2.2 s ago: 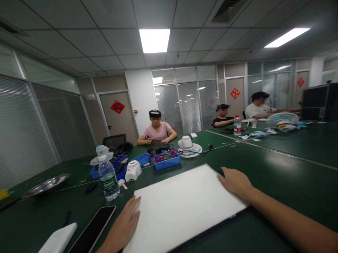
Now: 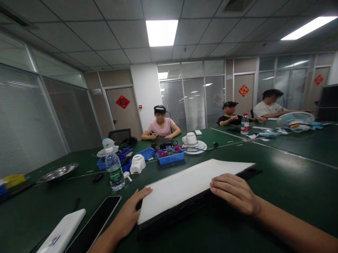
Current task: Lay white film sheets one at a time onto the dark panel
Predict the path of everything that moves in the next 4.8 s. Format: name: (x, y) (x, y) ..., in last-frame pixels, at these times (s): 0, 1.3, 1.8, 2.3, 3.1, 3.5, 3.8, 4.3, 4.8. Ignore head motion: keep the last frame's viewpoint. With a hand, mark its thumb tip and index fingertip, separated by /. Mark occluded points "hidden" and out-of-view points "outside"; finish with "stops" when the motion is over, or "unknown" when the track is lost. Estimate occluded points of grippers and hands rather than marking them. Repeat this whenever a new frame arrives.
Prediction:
opaque white film sheet: (187, 184) hidden (286, 161) stops
translucent white film sheet: (187, 183) hidden (240, 155) (240, 155) (278, 171) (286, 173) (247, 189) (188, 196) (151, 188)
translucent white film sheet: hidden hidden hidden hidden hidden hidden (289, 159) (289, 159) (295, 171)
left hand: (149, 206)/(152, 190) (144, 204)/(146, 192) (146, 199)/(147, 189) (144, 192)/(146, 188) (149, 198)/(150, 193) (148, 199)/(149, 194) (149, 197)/(148, 191) (149, 205)/(151, 191) (146, 206)/(152, 194)

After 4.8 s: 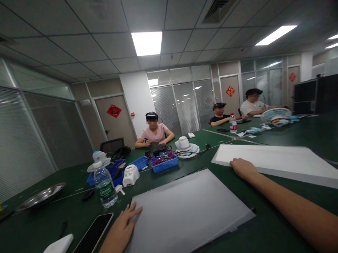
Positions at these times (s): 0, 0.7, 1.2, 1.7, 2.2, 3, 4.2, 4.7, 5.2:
opaque white film sheet: (269, 158) (269, 158) (269, 158) (269, 158) (269, 158) (265, 163) (188, 215) (181, 215) (176, 214)
translucent white film sheet: (269, 167) (198, 201) (197, 206) (197, 206) hidden hidden hidden hidden hidden
translucent white film sheet: hidden (261, 158) (266, 158) (262, 168) (186, 203) (164, 185) (164, 185) (164, 185) hidden
left hand: (134, 222)/(141, 207) (142, 214)/(139, 206) (141, 217)/(142, 207) (137, 219)/(139, 220) (131, 215)/(136, 203) (137, 221)/(139, 214) (142, 224)/(142, 203) (134, 220)/(137, 207) (135, 217)/(137, 205)
right hand: (231, 169)/(233, 165) (187, 223)/(181, 214) (233, 164)/(238, 161) (226, 162)/(229, 163) (178, 252)/(175, 236) (227, 168)/(231, 167) (203, 182)/(203, 177) (205, 183)/(203, 182) outside/(175, 223)

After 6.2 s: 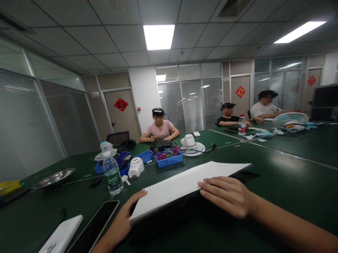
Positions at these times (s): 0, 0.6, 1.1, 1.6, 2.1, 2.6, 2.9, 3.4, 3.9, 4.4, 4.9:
dark glossy display panel: (190, 207) (189, 186) (247, 176) (233, 187) (216, 201) (192, 204) (190, 203) stops
opaque white film sheet: (185, 184) (187, 177) (228, 165) (273, 151) (273, 151) (273, 151) (273, 151) (273, 151) (273, 151) (273, 151) (274, 160)
left hand: (143, 209)/(145, 193) (148, 200)/(145, 184) (142, 198)/(137, 186) (137, 198)/(134, 188) (129, 191)/(134, 189) (146, 205)/(147, 195) (147, 208)/(147, 197) (152, 206)/(152, 195) (151, 206)/(151, 195) stops
right hand: (217, 203)/(201, 196) (213, 177)/(207, 175) (253, 160)/(251, 153) unknown

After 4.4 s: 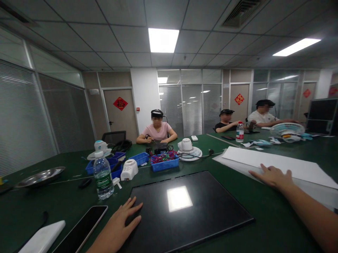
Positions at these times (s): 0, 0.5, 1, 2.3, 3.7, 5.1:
opaque white film sheet: (277, 164) (274, 173) (250, 198) (180, 219) stops
translucent white film sheet: hidden hidden hidden hidden (291, 173) (222, 185)
translucent white film sheet: hidden hidden (274, 168) (281, 174) (179, 210) (171, 215)
left hand: (140, 216)/(142, 203) (138, 218)/(140, 204) (130, 215)/(133, 205) (133, 217)/(134, 206) (129, 217)/(128, 202) (130, 217)/(132, 203)
right hand: (252, 170)/(261, 167) (245, 174)/(250, 170) (210, 179)/(214, 181) (250, 176)/(253, 173) outside/(181, 229) (203, 192)/(202, 193)

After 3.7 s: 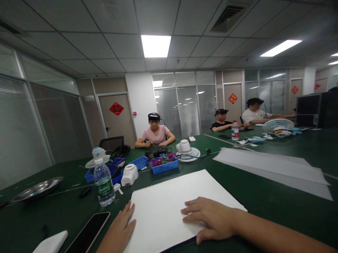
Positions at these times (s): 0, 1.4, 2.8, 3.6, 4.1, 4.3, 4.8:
translucent white film sheet: (272, 177) (272, 177) (277, 180) (277, 181) (274, 182) (271, 181) (214, 167)
translucent white film sheet: (272, 165) (217, 182) (183, 209) stops
translucent white film sheet: (181, 207) (174, 214) hidden hidden hidden hidden hidden
left hand: (134, 219)/(132, 205) (135, 218)/(136, 206) (139, 224)/(137, 209) (140, 223)/(139, 210) (141, 223)/(139, 210) (141, 223)/(139, 209) (137, 220)/(135, 206)
right hand: (201, 250)/(183, 224) (202, 190)/(201, 191) (235, 176)/(238, 172) (234, 176)/(236, 172) (233, 176)/(238, 172) (232, 176)/(236, 173) (211, 172)/(209, 162)

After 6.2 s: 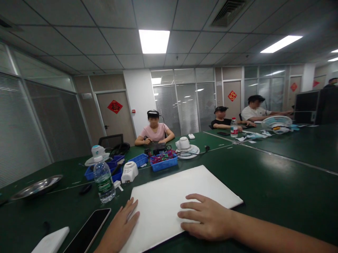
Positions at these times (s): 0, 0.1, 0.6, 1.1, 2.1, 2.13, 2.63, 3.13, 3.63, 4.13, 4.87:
dark glossy display panel: (172, 238) (170, 236) (172, 215) (174, 218) (245, 170) (245, 170) (216, 177) (186, 209) (182, 211) (178, 205) (178, 205)
opaque white film sheet: (180, 204) (179, 202) (177, 189) (178, 192) (264, 177) stops
translucent white film sheet: (180, 202) (179, 201) (177, 188) (178, 191) hidden hidden hidden (255, 169) (261, 170) (256, 171) (194, 200)
left hand: (137, 211)/(137, 201) (134, 208)/(136, 200) (138, 217)/(139, 197) (135, 215)/(139, 197) (126, 213)/(130, 199) (126, 213)/(130, 200) (127, 205)/(130, 197) (136, 212)/(139, 199) (131, 215)/(134, 206) (133, 214)/(133, 212) (141, 218)/(141, 203)
right hand: (192, 237)/(183, 228) (192, 238)/(187, 233) (201, 215)/(192, 212) (197, 204)/(189, 202) (238, 150)/(241, 145) (237, 149)/(241, 145) (223, 168)/(216, 162) (188, 245)/(184, 230) (225, 170)/(232, 169) (224, 171)/(226, 169) unknown

